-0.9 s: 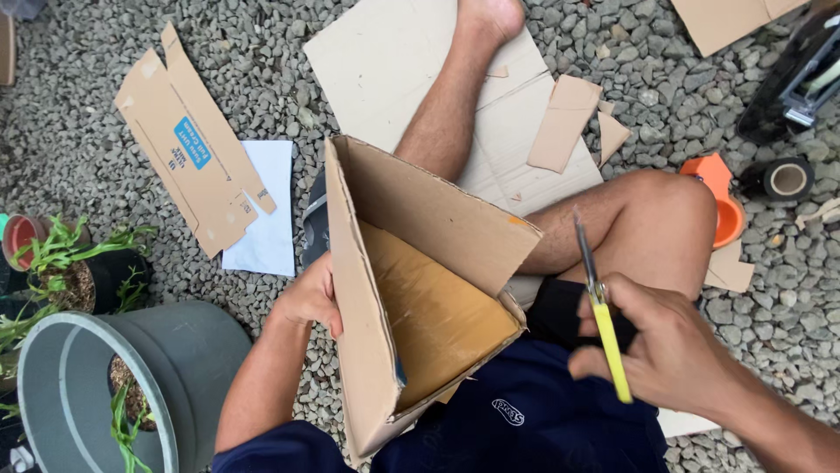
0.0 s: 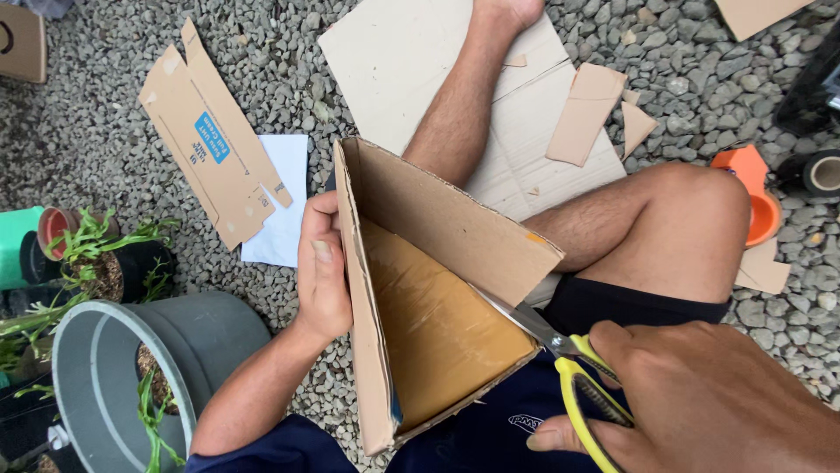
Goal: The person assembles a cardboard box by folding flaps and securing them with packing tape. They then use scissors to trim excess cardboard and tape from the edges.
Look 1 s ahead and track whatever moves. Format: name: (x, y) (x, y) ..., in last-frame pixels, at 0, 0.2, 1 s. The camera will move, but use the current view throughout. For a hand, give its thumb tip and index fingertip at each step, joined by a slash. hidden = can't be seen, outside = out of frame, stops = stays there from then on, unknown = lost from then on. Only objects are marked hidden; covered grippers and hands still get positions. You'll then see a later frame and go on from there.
triangular cardboard box: (430, 289) (430, 289) (418, 302)
yellow-handled scissors: (567, 355) (566, 354) (581, 382)
left hand: (323, 243)/(356, 201) (324, 247)/(353, 203) (318, 261)/(344, 210)
right hand: (558, 442)/(637, 405) (555, 439)/(638, 399) outside/(652, 413)

